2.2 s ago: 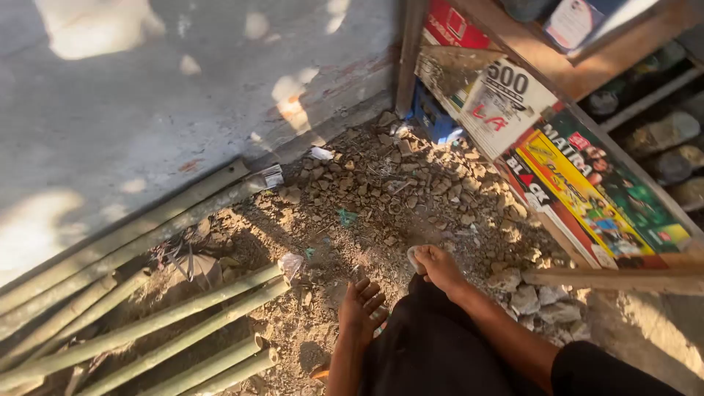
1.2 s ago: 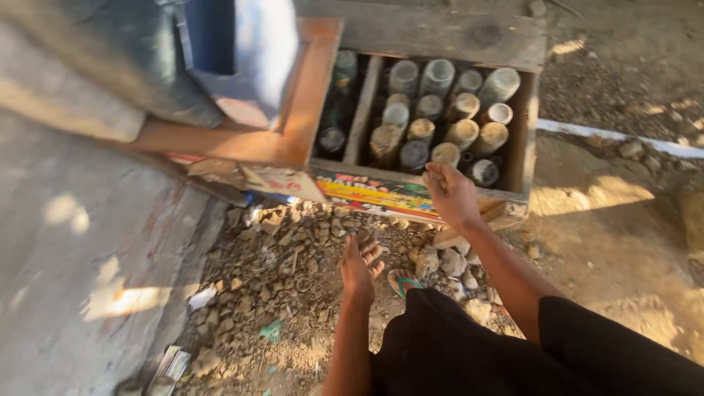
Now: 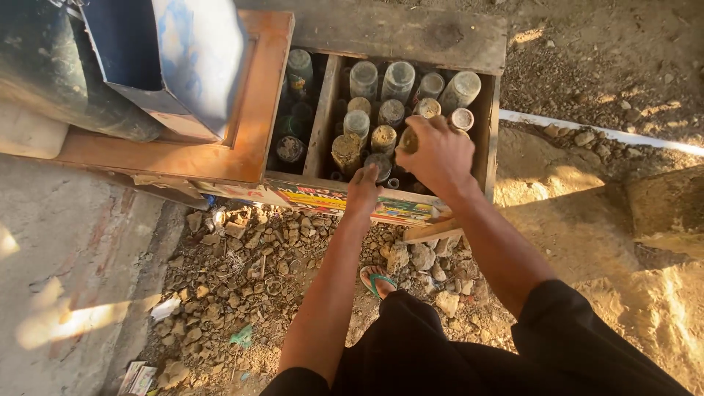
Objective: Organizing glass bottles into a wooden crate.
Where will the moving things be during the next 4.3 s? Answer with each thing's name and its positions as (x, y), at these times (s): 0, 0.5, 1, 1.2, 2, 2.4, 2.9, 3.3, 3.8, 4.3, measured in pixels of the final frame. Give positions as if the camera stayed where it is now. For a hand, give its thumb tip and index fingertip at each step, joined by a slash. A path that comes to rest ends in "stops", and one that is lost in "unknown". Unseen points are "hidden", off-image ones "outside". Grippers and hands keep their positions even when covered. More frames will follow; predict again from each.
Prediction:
tan dusty glass bottle: (411, 141) (447, 160) (390, 223) (361, 257) (295, 307) (256, 302) (266, 307) (265, 300) (285, 314) (285, 314)
left hand: (373, 167)/(369, 167) (388, 161)/(393, 166) (329, 236)/(335, 240) (306, 291)/(311, 284) (256, 340)/(254, 340) (240, 317)/(233, 320) (257, 317)/(254, 319) (259, 313)/(245, 319) (301, 307)/(293, 309) (302, 272)/(292, 263)
right hand: (401, 149)/(409, 121) (448, 156)/(473, 123) (407, 220)/(418, 192) (367, 245)/(370, 224) (294, 283)/(295, 290) (245, 298)/(244, 310) (247, 316)/(248, 321) (253, 309)/(253, 318) (303, 312)/(305, 320) (286, 255)/(285, 257)

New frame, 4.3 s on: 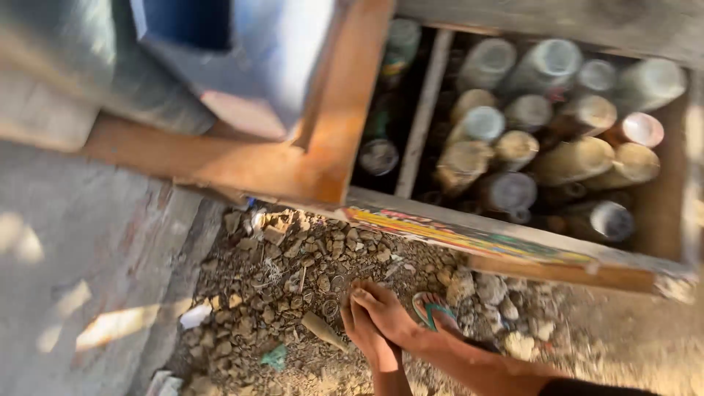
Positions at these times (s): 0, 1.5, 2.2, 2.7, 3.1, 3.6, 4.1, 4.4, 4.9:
dark brown glass bottle: (508, 192) (496, 204) (572, 238) (409, 307) (372, 327) (313, 293) (315, 301) stops
mud-crusted glass bottle: (462, 165) (485, 186) (516, 272) (325, 382) outside outside (350, 366) (364, 349) (366, 334)
left hand: (362, 304)/(350, 291) (486, 204)/(469, 157) (548, 308)/(504, 240) (329, 386)/(294, 383) outside outside (328, 383)/(319, 387) (340, 376)/(340, 383) (356, 366)/(366, 363)
right hand: (356, 291)/(351, 291) (508, 220)/(535, 176) (583, 316)/(658, 265) (361, 377)/(352, 339) (338, 364)/(338, 334) (301, 335)/(307, 308) (357, 334)/(366, 328) (363, 309)/(367, 319) (350, 301)/(360, 305)

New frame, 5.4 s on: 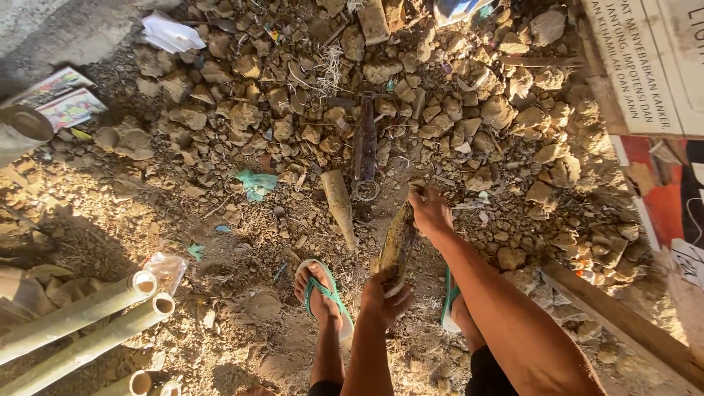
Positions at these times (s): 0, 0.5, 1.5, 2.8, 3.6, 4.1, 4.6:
mud-crusted glass bottle: (397, 242) (398, 203) stops
left hand: (379, 269)/(396, 276) (385, 298)/(384, 302) outside/(653, 312) unknown
right hand: (410, 193)/(421, 193) (422, 243)/(427, 239) outside/(699, 369) outside unknown

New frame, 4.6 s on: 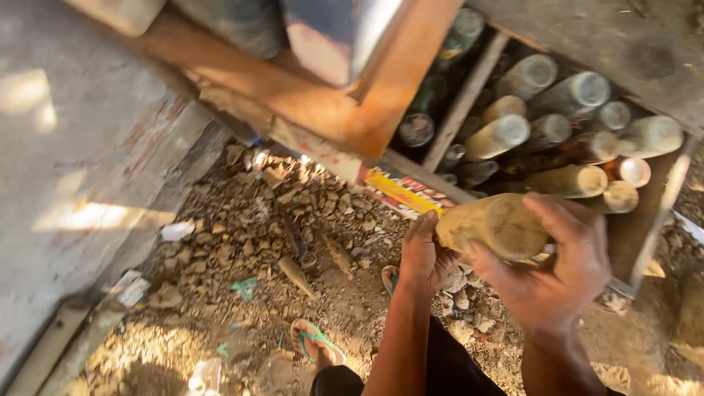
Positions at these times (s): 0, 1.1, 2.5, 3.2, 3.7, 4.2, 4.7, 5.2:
tan dusty glass bottle: (492, 227) (304, 306) (254, 313) stops
tan dusty glass bottle: (572, 181) (572, 181) (572, 181) (572, 181) (572, 181) (572, 181) (538, 225) (530, 223)
left hand: (433, 211)/(442, 208) (307, 344)/(314, 338) (308, 332)/(318, 335) (321, 239)/(329, 230) (471, 233)/(480, 228) (546, 259)/(531, 245) (548, 238)/(522, 221) (539, 220)/(515, 214)
right hand: (473, 235)/(534, 204) (264, 293)/(268, 285) (323, 310)/(329, 300) (331, 263)/(327, 242) (505, 254)/(518, 233) (562, 253)/(584, 245) (545, 238)/(569, 224) (530, 238)/(556, 224)

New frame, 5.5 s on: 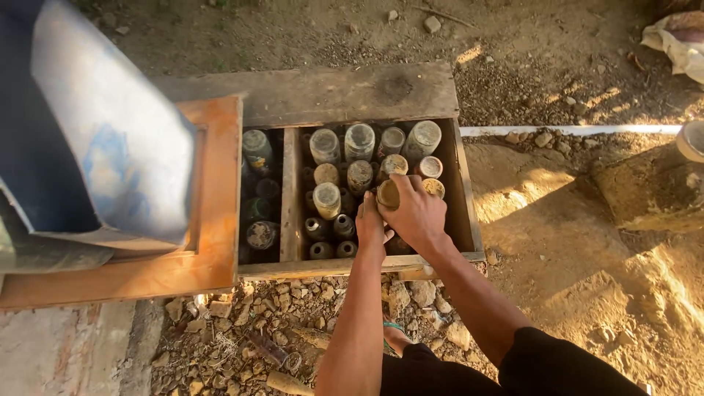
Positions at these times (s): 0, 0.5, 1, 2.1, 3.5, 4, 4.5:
tan dusty glass bottle: (389, 195) (330, 240) (250, 346) outside outside outside outside
left hand: (369, 194)/(376, 198) (294, 230)/(305, 219) (233, 331)/(244, 314) outside outside outside outside
right hand: (380, 204)/(394, 176) (300, 280)/(314, 235) outside/(185, 385) outside outside outside outside

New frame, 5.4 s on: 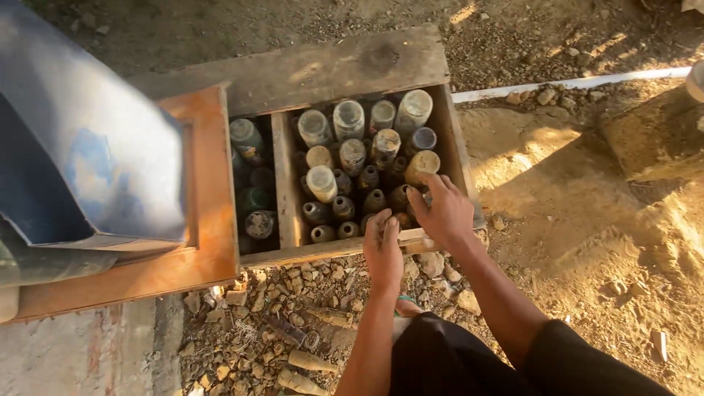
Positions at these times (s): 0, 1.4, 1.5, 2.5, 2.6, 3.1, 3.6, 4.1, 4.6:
mud-coated glass bottle: (421, 167) (456, 168) (454, 172) (368, 203) (351, 222) (307, 353) outside outside outside
left hand: (391, 220)/(390, 211) (396, 163)/(406, 177) (394, 160)/(408, 173) (325, 156)/(303, 144) (316, 188)/(292, 170) (286, 370)/(265, 365) outside outside outside
right hand: (411, 191)/(420, 172) (437, 184)/(466, 138) (434, 193)/(461, 144) (386, 250)/(413, 210) (372, 266)/(389, 225) (329, 351)/(320, 332) outside/(316, 384) outside/(327, 393) outside

